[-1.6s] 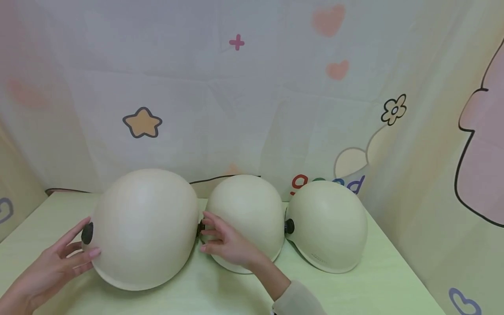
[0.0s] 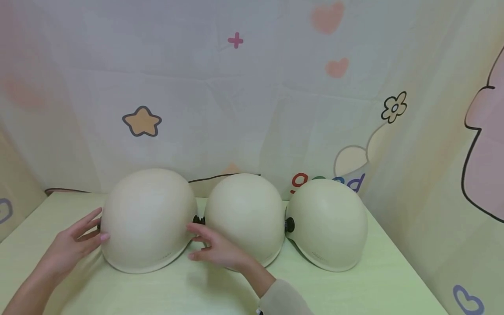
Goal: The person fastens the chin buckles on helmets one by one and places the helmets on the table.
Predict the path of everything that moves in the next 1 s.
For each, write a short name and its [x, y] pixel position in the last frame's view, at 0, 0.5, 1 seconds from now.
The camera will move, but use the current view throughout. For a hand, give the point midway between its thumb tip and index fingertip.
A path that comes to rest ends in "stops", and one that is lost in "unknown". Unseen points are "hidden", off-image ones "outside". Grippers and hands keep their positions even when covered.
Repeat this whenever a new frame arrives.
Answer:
right hand: [194, 233] [209, 233] [249, 225]

